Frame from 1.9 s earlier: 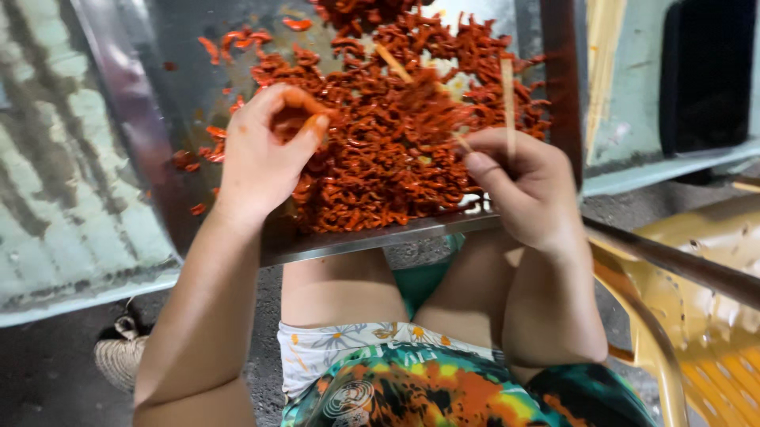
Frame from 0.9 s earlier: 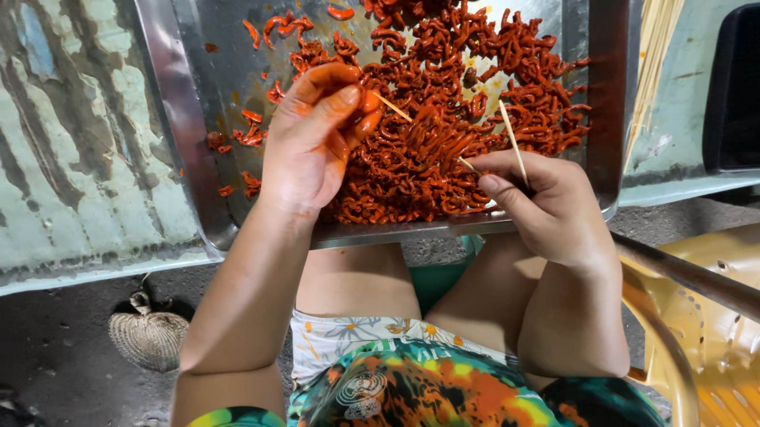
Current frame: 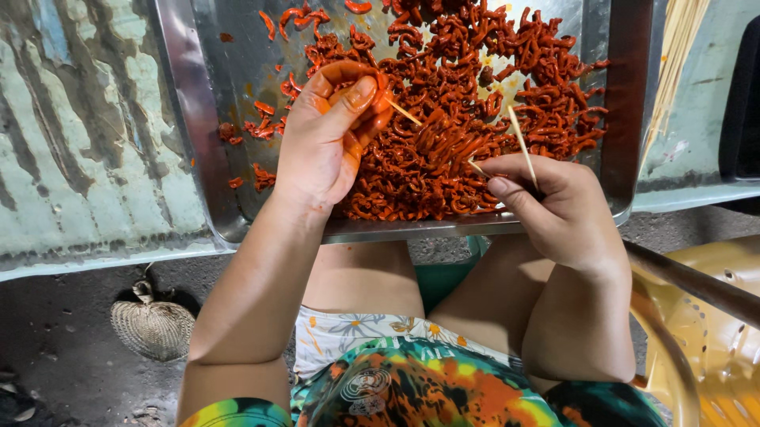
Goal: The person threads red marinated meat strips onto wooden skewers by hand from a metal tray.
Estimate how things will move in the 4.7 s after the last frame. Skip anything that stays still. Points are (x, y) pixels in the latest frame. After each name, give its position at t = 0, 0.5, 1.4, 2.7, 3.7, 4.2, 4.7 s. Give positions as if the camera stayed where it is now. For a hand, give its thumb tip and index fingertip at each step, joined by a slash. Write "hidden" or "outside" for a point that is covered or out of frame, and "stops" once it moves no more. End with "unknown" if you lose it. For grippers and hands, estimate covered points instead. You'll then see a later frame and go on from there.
wooden skewer threaded with red meat: (444, 141) (446, 140) (439, 139) (407, 118) (416, 159) (424, 153) (437, 158)
bare wooden skewer: (524, 149) (528, 149) (524, 148) (615, 142) (652, 168) (647, 200) (525, 176)
red marinated meat strip: (379, 90) (385, 90) (420, 121) hidden hidden hidden hidden
left hand: (363, 85)/(360, 72) (359, 91)/(365, 79) (408, 124)/(412, 108) (416, 126)/(407, 96) (430, 171)/(418, 144) (438, 169)/(428, 139) (446, 170)/(440, 139)
right hand: (497, 185)/(488, 169) (499, 183)/(490, 168) (496, 183)/(488, 168) (548, 143)/(525, 162) (577, 209)/(561, 183) (552, 228)/(535, 214) (483, 224)/(488, 189)

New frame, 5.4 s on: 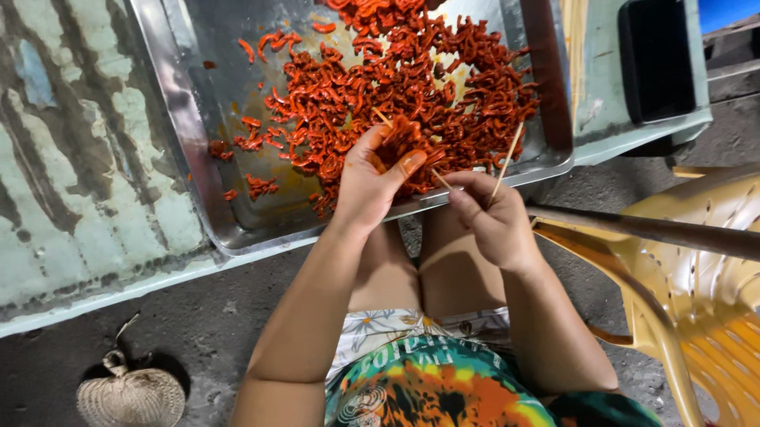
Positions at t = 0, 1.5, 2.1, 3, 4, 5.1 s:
wooden skewer threaded with red meat: (410, 149) (467, 148) (467, 157) (453, 153) (451, 138) (433, 133)
bare wooden skewer: (506, 164) (578, 185) (581, 188) (564, 182) (545, 176) (562, 155)
red marinated meat strip: hidden (430, 101) (435, 118) (446, 129) hidden hidden
left hand: (419, 155)/(410, 125) (419, 99)/(430, 86) (425, 116)/(426, 106) (439, 132)/(439, 121) (465, 144)/(454, 117) (441, 140)/(438, 117)
right hand: (444, 188)/(437, 173) (514, 200)/(506, 184) (515, 207)/(508, 191) (493, 196)/(485, 181) (491, 185)/(480, 173) (516, 182)/(494, 185)

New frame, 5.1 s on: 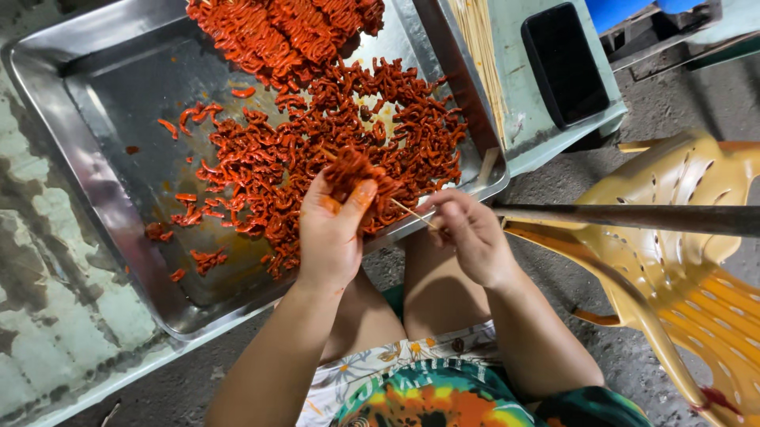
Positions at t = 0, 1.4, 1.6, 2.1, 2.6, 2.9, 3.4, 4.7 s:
wooden skewer threaded with red meat: (360, 179) (410, 139) (441, 132) (433, 156) (387, 186) (386, 187) (381, 189) (369, 188)
bare wooden skewer: (483, 176) (480, 161) (510, 169) (506, 177) (467, 196) (462, 197) (460, 196) (453, 202)
red marinated meat strip: hidden hidden (345, 89) (330, 134) (329, 159) (332, 158) (343, 166) (331, 164)
left hand: (367, 185)/(360, 165) (336, 125)/(335, 106) (346, 94)/(335, 77) (330, 142)/(330, 128) (315, 160)/(312, 132) (320, 166)/(316, 144) (339, 179)/(328, 156) (322, 173)/(311, 153)
right hand: (449, 208)/(431, 214) (435, 202)/(432, 183) (460, 203)/(461, 180) (471, 204)/(463, 191) (443, 221)/(436, 209) (440, 221)/(434, 210) (438, 224)/(430, 213) (434, 223)/(428, 213)

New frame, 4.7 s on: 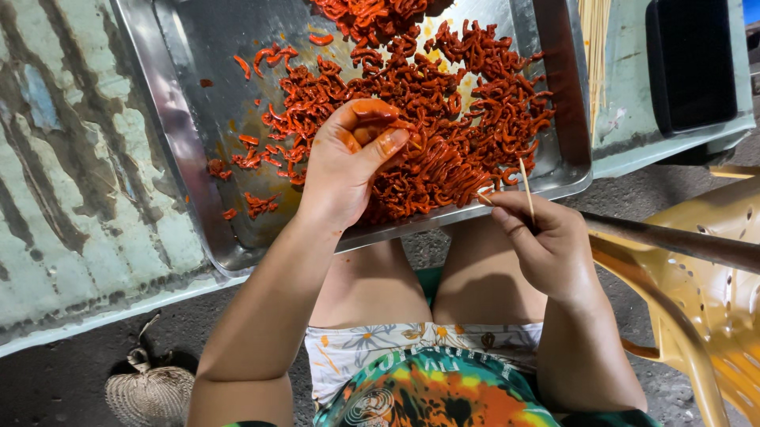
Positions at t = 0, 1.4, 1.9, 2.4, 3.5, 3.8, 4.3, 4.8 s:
wooden skewer threaded with red meat: (437, 160) (435, 169) (426, 168) (440, 156) (529, 124) (479, 148) (463, 150) (457, 154)
bare wooden skewer: (527, 195) (513, 188) (503, 182) (526, 178) (624, 172) (576, 183) (551, 182) (546, 185)
red marinated meat strip: (406, 128) (420, 148) hidden hidden hidden hidden hidden hidden
red marinated meat strip: hidden hidden hidden hidden (446, 129) (435, 104) (430, 112) (433, 119)
left hand: (395, 136)/(388, 112) (411, 156)/(409, 135) (432, 169)/(427, 145) (447, 178)/(439, 129) (445, 138)/(444, 130) (431, 115)/(435, 97) (419, 118)/(426, 100) (422, 118)/(428, 101)
right hand: (500, 213)/(495, 200) (484, 210)/(478, 197) (474, 210)/(468, 200) (489, 207)/(482, 194) (552, 193)/(550, 178) (525, 204)/(522, 189) (509, 206)/(505, 192) (507, 207)/(503, 193)

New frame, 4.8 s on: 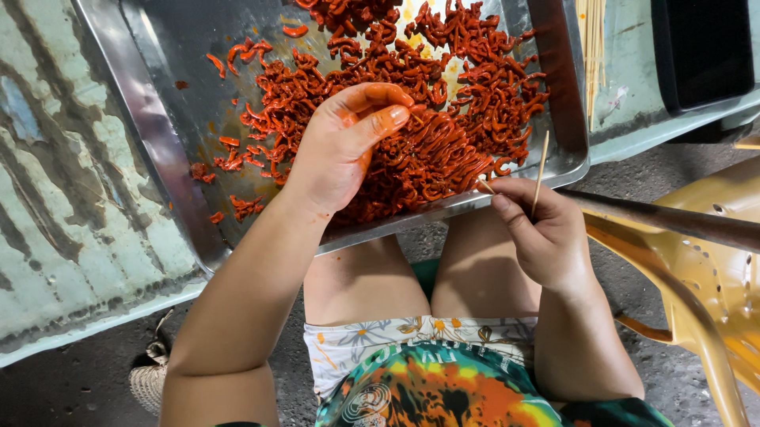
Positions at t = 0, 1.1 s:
red marinated meat strip: (411, 116) (394, 119)
left hand: (398, 116)/(404, 97) (381, 115)/(373, 86)

